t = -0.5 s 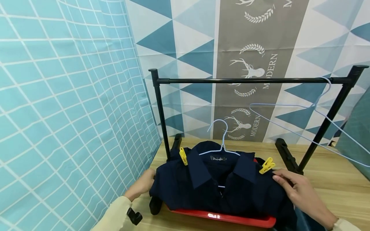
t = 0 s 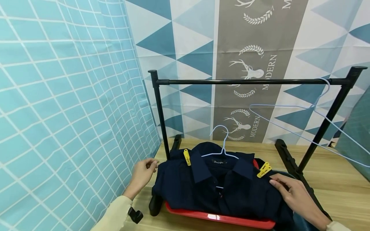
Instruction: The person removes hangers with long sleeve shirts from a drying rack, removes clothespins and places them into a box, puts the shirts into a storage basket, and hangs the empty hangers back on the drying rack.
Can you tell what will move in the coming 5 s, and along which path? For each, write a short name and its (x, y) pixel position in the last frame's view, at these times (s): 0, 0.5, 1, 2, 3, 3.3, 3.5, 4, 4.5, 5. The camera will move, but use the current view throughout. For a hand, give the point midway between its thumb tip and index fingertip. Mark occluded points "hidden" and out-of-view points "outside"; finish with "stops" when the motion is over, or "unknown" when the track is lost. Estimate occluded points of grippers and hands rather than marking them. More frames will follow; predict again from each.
light blue wire hanger: (223, 155) (221, 157) (220, 159) (214, 160) stops
yellow clothespin: (264, 170) (262, 171) (261, 171) (253, 168) (252, 169) (252, 169) (252, 170) (256, 167) (259, 164) (264, 165)
yellow clothespin: (187, 157) (186, 161) (185, 163) (179, 167) stops
left hand: (154, 164) (171, 172) (170, 173) (167, 178) stops
right hand: (269, 183) (266, 184) (264, 183) (256, 172) (252, 169) (252, 169) (252, 169) (258, 166) (261, 161) (265, 163)

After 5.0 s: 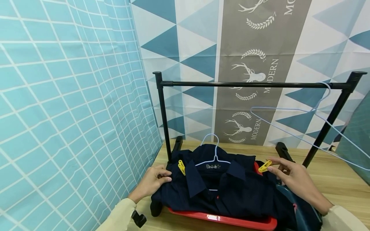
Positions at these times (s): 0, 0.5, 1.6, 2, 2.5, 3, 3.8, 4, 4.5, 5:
yellow clothespin: (265, 167) (271, 169) (287, 181) (291, 186) (295, 193) (296, 198) (298, 207) (298, 208) (299, 212) (298, 212)
right hand: (266, 164) (272, 166) (289, 179) (293, 183) (296, 192) (297, 197) (297, 206) (296, 207) (294, 206) (287, 188)

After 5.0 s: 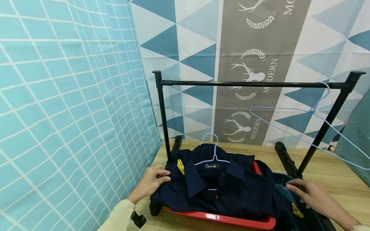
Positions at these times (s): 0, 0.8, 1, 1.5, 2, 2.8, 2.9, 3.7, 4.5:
right hand: (286, 188) (270, 173) (266, 171) (253, 167) (240, 164) (209, 162) (206, 162) (185, 163) (175, 167)

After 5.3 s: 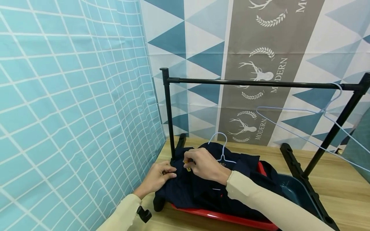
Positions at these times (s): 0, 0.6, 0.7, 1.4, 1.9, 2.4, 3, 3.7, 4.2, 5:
yellow clothespin: (188, 166) (188, 158) (189, 159) (202, 159) (216, 157) (227, 157) (240, 158) (257, 163) (269, 171) (285, 181)
right hand: (181, 167) (182, 157) (184, 157) (197, 157) (213, 155) (227, 154) (240, 156) (258, 160) (270, 168) (289, 178)

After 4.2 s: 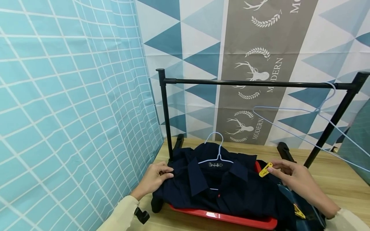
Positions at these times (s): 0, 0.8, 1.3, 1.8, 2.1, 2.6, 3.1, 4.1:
yellow clothespin: (266, 170) (282, 180) (291, 189) (294, 199) (295, 202) (298, 202) (301, 207) (301, 223)
right hand: (266, 167) (286, 177) (292, 185) (292, 199) (293, 202) (299, 200) (301, 208) (287, 190)

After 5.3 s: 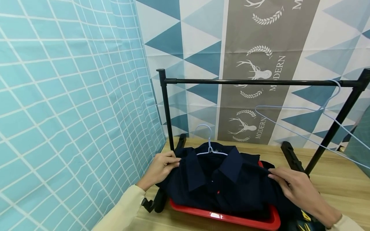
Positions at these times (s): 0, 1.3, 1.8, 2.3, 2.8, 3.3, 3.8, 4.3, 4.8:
light blue wire hanger: (210, 153) (196, 152) (193, 151) (198, 152) (198, 153) (199, 154) (200, 155) (203, 156) (208, 155)
left hand: (177, 164) (179, 154) (177, 154) (180, 155) (180, 157) (181, 158) (182, 158) (185, 160) (185, 162)
right hand: (268, 175) (271, 172) (259, 172) (248, 186) (250, 177) (252, 164) (242, 172) (246, 171) (257, 170)

